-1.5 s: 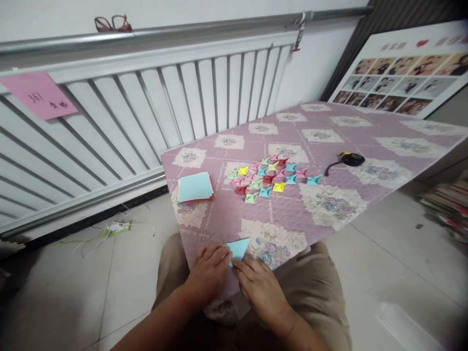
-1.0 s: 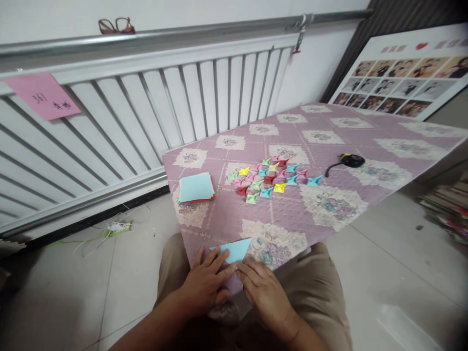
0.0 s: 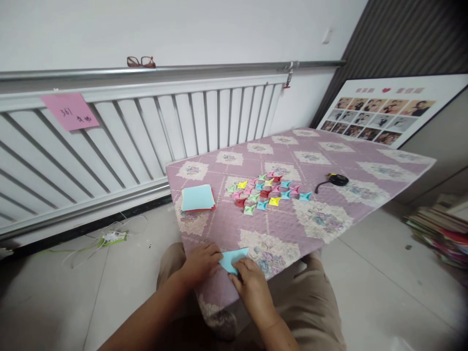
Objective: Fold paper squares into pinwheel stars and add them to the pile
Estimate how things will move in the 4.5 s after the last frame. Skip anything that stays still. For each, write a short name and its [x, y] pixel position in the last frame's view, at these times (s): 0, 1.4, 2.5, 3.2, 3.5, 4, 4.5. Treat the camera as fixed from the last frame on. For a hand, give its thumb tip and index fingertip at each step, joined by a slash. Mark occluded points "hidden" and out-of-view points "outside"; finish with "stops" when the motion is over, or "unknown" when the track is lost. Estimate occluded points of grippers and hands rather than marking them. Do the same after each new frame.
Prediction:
light blue folded paper: [233, 258] [229, 268] stops
left hand: [220, 265]/[222, 261] [216, 276]/[223, 276] [222, 267]/[219, 274] [223, 267]/[220, 274] [223, 268]/[219, 273] [226, 268]/[232, 261] [223, 269]/[230, 257]
right hand: [234, 274]/[231, 268] [242, 278]/[238, 278] [242, 270]/[244, 279] [243, 271]/[244, 278] [243, 271]/[244, 278] [243, 271]/[243, 275] [238, 281]/[231, 262]

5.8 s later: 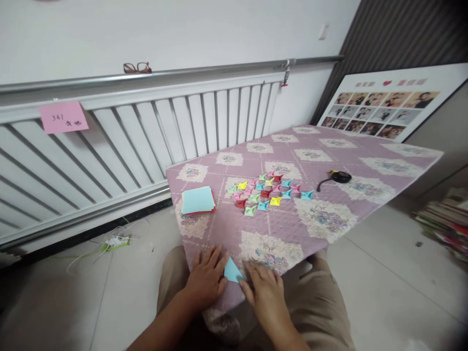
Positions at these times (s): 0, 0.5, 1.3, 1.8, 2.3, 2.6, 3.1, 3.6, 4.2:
light blue folded paper: [232, 271] [232, 267] [238, 275] [237, 279] [234, 300] [234, 298] [236, 312] stops
left hand: [223, 278]/[228, 253] [216, 282]/[221, 250] [235, 280]/[235, 281] [236, 287]/[239, 287] [232, 294]/[234, 299] [231, 295]/[230, 299] [231, 302]/[233, 304] [229, 306]/[233, 307] [230, 304]/[227, 306]
right hand: [245, 280]/[242, 265] [240, 279]/[237, 279] [237, 284]/[236, 283] [236, 290]/[236, 290] [253, 291]/[247, 288] [241, 304]/[238, 304] [245, 308]/[237, 309] [244, 308]/[237, 309] [239, 303]/[247, 310]

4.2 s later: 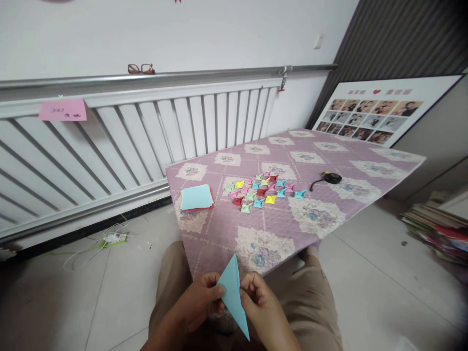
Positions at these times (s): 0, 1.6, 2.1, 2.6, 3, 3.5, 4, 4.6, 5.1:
light blue folded paper: [232, 293] [237, 300] [237, 301] [234, 303] [231, 307] [231, 304] [234, 301] [236, 291] [240, 267]
left hand: [227, 287]/[224, 291] [235, 294]/[241, 281] [229, 298]/[229, 298] [224, 295]/[226, 299] [223, 297]/[220, 300] [221, 293]/[220, 298] [224, 292]/[226, 297] [225, 292]/[229, 293] [229, 270]/[226, 245]
right hand: [235, 286]/[243, 293] [239, 303]/[229, 295] [241, 300]/[237, 304] [244, 302]/[232, 310] [233, 310]/[218, 316] [233, 304]/[226, 298] [237, 297]/[231, 294] [237, 300]/[227, 292] [239, 274]/[241, 284]

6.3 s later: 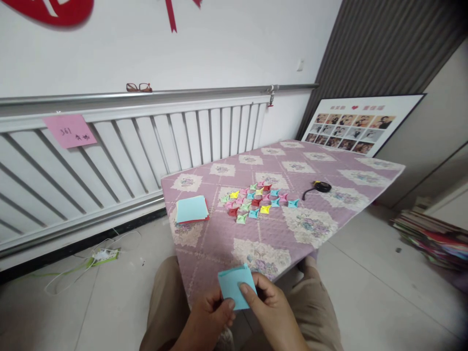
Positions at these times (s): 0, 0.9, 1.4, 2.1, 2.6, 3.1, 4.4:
light blue folded paper: [236, 288] [236, 291] [235, 292] [236, 294] [237, 298] [236, 297] [216, 273]
left hand: [235, 298]/[236, 308] [236, 302]/[237, 313] [236, 302]/[235, 312] [236, 307]/[234, 319] [232, 311]/[232, 324] [232, 314]/[232, 325] [226, 289]/[224, 298]
right hand: [242, 283]/[243, 293] [243, 281]/[246, 297] [243, 280]/[244, 293] [243, 275]/[248, 279] [242, 276]/[244, 289] [238, 272]/[242, 284] [225, 279]/[228, 291]

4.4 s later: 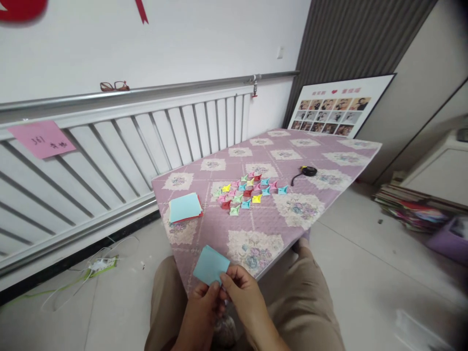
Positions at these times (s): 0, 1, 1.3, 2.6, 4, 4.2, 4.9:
light blue folded paper: [211, 266] [211, 269] [212, 270] [219, 269] [220, 270] [225, 266] [222, 253]
left hand: [222, 280]/[222, 289] [221, 280]/[217, 298] [222, 279]/[219, 297] [227, 281]/[223, 297] [209, 268]/[208, 276] [214, 261]/[212, 270] [212, 252]/[214, 249]
right hand: [221, 271]/[225, 281] [220, 273]/[224, 287] [222, 270]/[227, 284] [221, 274]/[225, 283] [217, 282]/[226, 295] [221, 278]/[228, 289] [229, 253]/[228, 246]

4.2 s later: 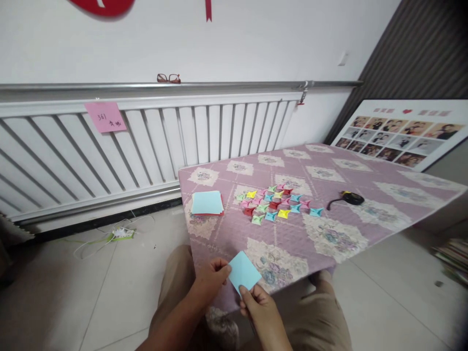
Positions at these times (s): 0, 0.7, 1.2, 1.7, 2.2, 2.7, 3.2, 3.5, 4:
light blue folded paper: [244, 273] [238, 259] stops
left hand: [232, 265]/[229, 273] [228, 255]/[230, 252] [236, 284]/[240, 268] [237, 291]/[241, 269] [239, 291]/[241, 269] [240, 290]/[241, 269] [240, 289]/[241, 269] [239, 289]/[241, 268] [226, 260]/[231, 252]
right hand: [239, 284]/[242, 297] [247, 262]/[246, 254] [245, 262]/[245, 251] [242, 256]/[241, 248] [241, 253]/[241, 245] [239, 248]/[237, 242] [241, 245]/[238, 249] [240, 252]/[237, 241] [240, 255]/[240, 257]

